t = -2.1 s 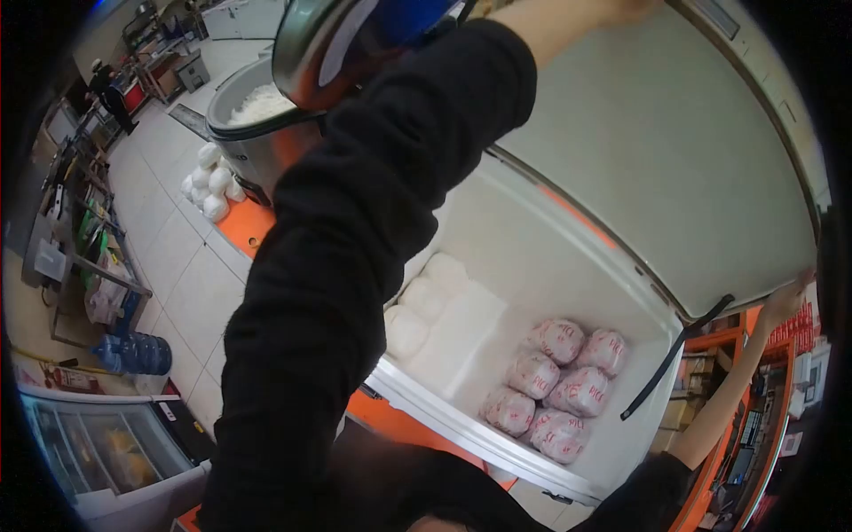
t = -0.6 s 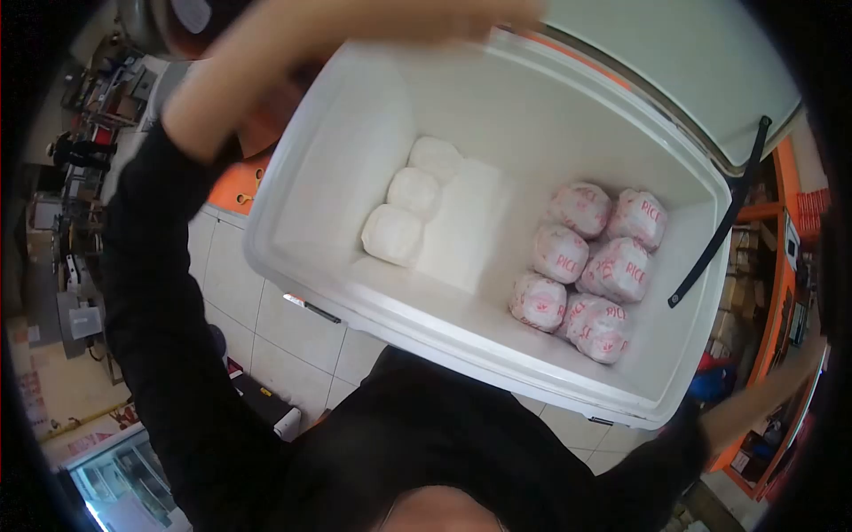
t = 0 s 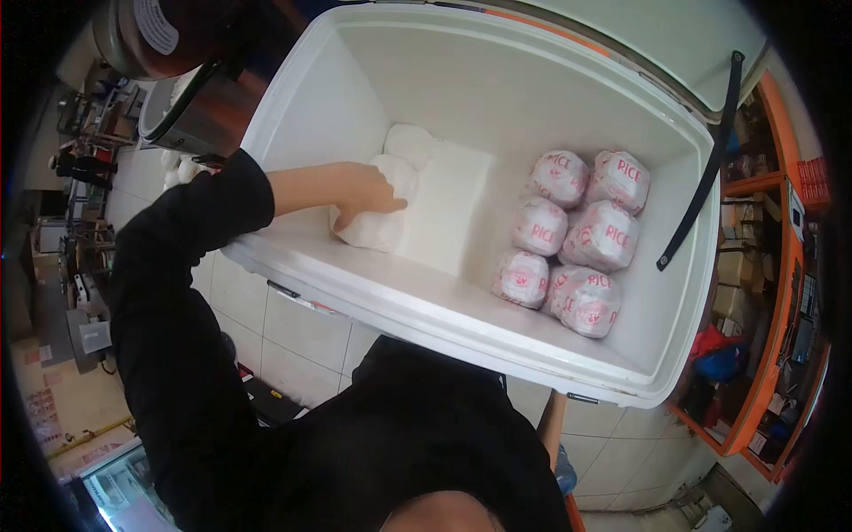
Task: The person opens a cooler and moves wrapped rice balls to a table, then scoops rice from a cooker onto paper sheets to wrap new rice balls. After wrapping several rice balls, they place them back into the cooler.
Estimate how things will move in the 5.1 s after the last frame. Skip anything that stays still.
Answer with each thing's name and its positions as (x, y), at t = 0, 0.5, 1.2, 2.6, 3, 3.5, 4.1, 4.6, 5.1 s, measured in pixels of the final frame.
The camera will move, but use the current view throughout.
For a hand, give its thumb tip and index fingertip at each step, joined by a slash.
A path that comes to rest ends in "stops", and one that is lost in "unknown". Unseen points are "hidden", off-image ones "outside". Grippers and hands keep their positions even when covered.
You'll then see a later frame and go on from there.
white wrapped rice ball: (369, 222) (191, 278) (190, 187) (183, 224) (180, 220) (185, 217) (219, 171) (345, 106) (404, 148)
white wrapped rice ball: hidden (373, 223) (373, 223) (373, 223) (373, 223) (373, 223) (397, 212) (414, 208) (414, 208)
white wrapped rice ball: hidden hidden hidden (393, 180) (439, 241) (446, 251) stops
left hand: (341, 229)/(378, 211) (161, 296)/(174, 269) (120, 290)/(145, 173) (152, 222)/(184, 174) (148, 222)/(180, 169) (151, 211)/(192, 162) (163, 173)/(187, 138) (313, 104)/(315, 65) (258, 236)/(241, 219)
right hand: (544, 349)/(555, 340) (494, 356)/(509, 337) (132, 231)/(200, 140) (431, 207)/(408, 164) (454, 256)/(425, 247) (357, 234)/(362, 209) (385, 231)/(390, 198) (336, 111)/(366, 107) (390, 138)/(436, 137)

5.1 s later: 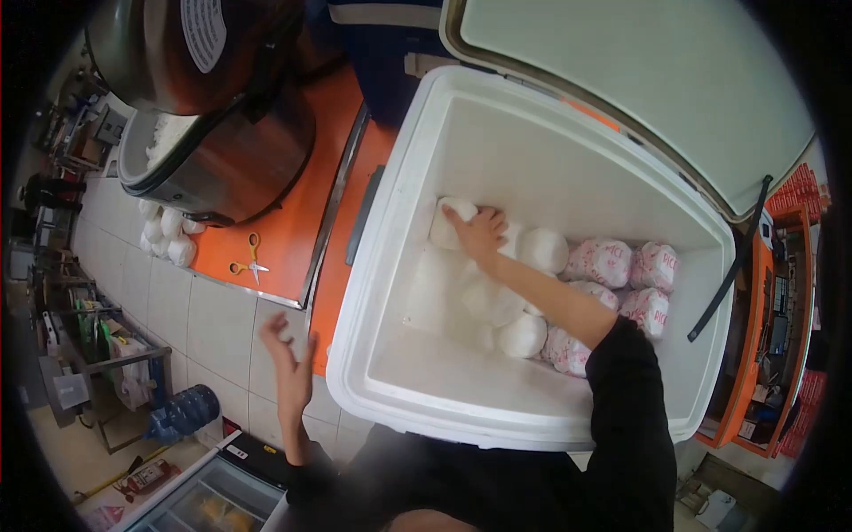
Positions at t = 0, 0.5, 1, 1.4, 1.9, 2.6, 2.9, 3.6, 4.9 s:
white wrapped rice ball: hidden hidden hidden (305, 357) (498, 277) (536, 254) hidden hidden hidden
white wrapped rice ball: (493, 301) (490, 308) (526, 334) (546, 332) stops
white wrapped rice ball: hidden hidden hidden hidden hidden (179, 253) (179, 253) (171, 253) (129, 293)
left hand: (314, 338)/(282, 314) (350, 374)/(327, 345) (356, 382)/(335, 353) (343, 380)/(297, 344) (434, 409)/(288, 380) (275, 376)/(245, 352) (215, 355)/(200, 338) (167, 259)/(159, 264) (150, 239)/(157, 239)
right hand: (443, 214)/(486, 212) (489, 325)/(472, 291) (549, 354)/(513, 335) (515, 351)/(494, 289) (517, 301)/(493, 247) (502, 261)/(481, 237) (493, 268)/(475, 226) (560, 244)/(570, 217) (121, 269)/(118, 271)

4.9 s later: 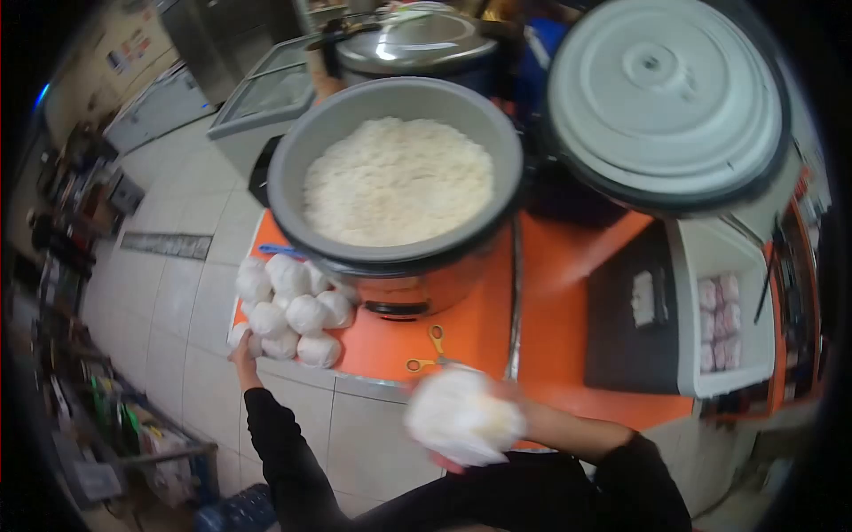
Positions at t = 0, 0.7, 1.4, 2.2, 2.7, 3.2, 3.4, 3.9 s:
white wrapped rice ball: (463, 415) (645, 336) (644, 327) (643, 316) stops
white wrapped rice ball: (242, 338) (431, 415) (723, 305) (626, 354) hidden hidden hidden hidden
white wrapped rice ball: (306, 314) (306, 314) (306, 314) (306, 314) (306, 314) (306, 314) (301, 313) (516, 441)
left hand: (240, 331)/(245, 331) (406, 422)/(396, 404) (726, 335)/(677, 280) (706, 351)/(703, 303) (624, 373)/(596, 343) (273, 372)/(269, 373) (250, 326)/(258, 329) (286, 314)/(255, 304)
right hand: (496, 382)/(407, 391) (642, 333)/(636, 321) (752, 309)/(717, 281) (621, 353)/(611, 350) (654, 353)/(654, 351) (338, 386)/(321, 347) (299, 336)/(289, 303) (556, 433)/(476, 425)

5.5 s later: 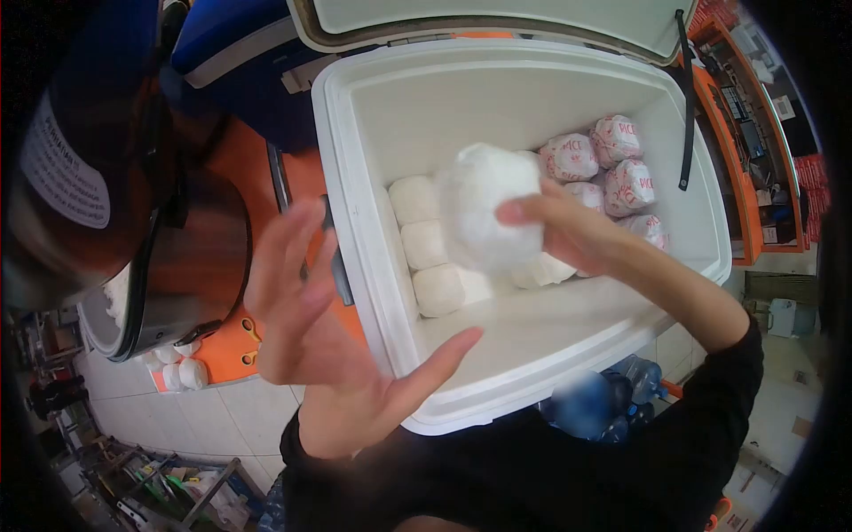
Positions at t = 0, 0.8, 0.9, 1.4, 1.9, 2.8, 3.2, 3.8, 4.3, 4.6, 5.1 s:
white wrapped rice ball: (493, 210) hidden hidden hidden hidden (475, 234) stops
white wrapped rice ball: (192, 375) (192, 375) (192, 375) (192, 375) (194, 420) (478, 279) stops
white wrapped rice ball: (174, 379) (174, 379) (174, 379) (174, 379) (177, 375) (287, 379) (292, 367) (256, 375) (432, 181) (428, 191) hidden
left hand: (458, 335)/(320, 270) (382, 370)/(301, 334) (298, 377)/(238, 350) (174, 398)/(177, 401) (179, 365)/(176, 394) (280, 388)/(276, 370) (288, 375)/(280, 357) (273, 419)/(221, 348) (318, 360)/(205, 316) (263, 401)/(224, 389) (182, 410)/(181, 406)
right hand: (499, 220)/(474, 197) (485, 255)/(466, 231) (489, 255)/(463, 223) (194, 416)/(178, 387) (183, 431)/(180, 411) (471, 307)/(486, 270) (472, 299)/(503, 271) (446, 260)/(432, 217) (417, 176)/(442, 169) (409, 175)/(446, 163) (274, 392)/(285, 389)

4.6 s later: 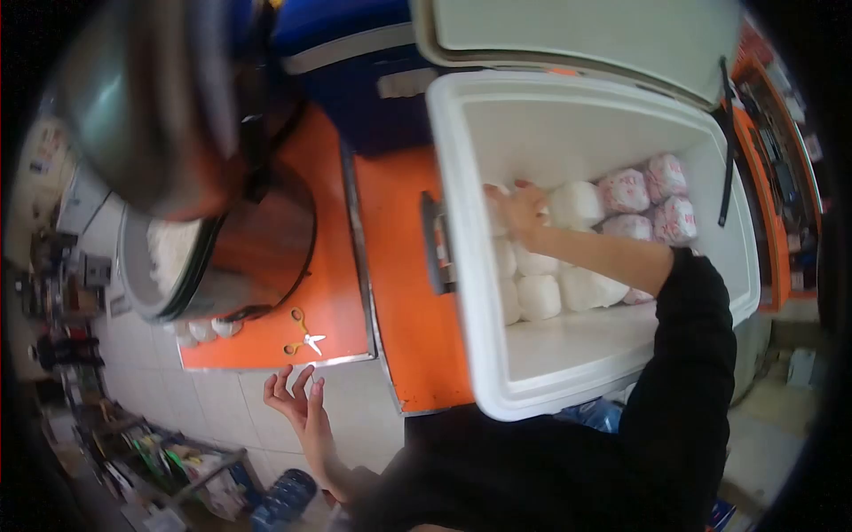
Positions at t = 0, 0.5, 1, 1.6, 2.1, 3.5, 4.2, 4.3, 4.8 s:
white wrapped rice ball: (221, 322) (221, 322) (221, 323) (304, 492) (540, 208) (532, 208) hidden hidden hidden
white wrapped rice ball: (177, 315) (177, 315) (184, 307) (181, 317) (325, 422) hidden hidden hidden hidden
white wrapped rice ball: (200, 328) (200, 328) (200, 328) (200, 328) (200, 328) (200, 328) (200, 328) (197, 330) (210, 346)
white wrapped rice ball: (200, 314) (200, 314) (200, 314) (200, 314) (200, 314) (200, 314) (200, 314) (199, 301) (233, 351)
left hand: (317, 385)/(276, 368) (209, 388)/(208, 383) (185, 307)/(187, 313) (193, 308)/(182, 313) (320, 433)/(307, 398) (301, 377)/(269, 363) (193, 343)/(196, 351) (196, 328)/(201, 342) (225, 345)/(201, 341)
right hand: (484, 191)/(516, 185) (361, 365)/(377, 361) (235, 334)/(215, 330) (328, 524)/(297, 413) (522, 210)/(552, 178) (491, 257)/(502, 253) (195, 348)/(178, 333) (200, 319)/(183, 303) (249, 365)/(227, 341)

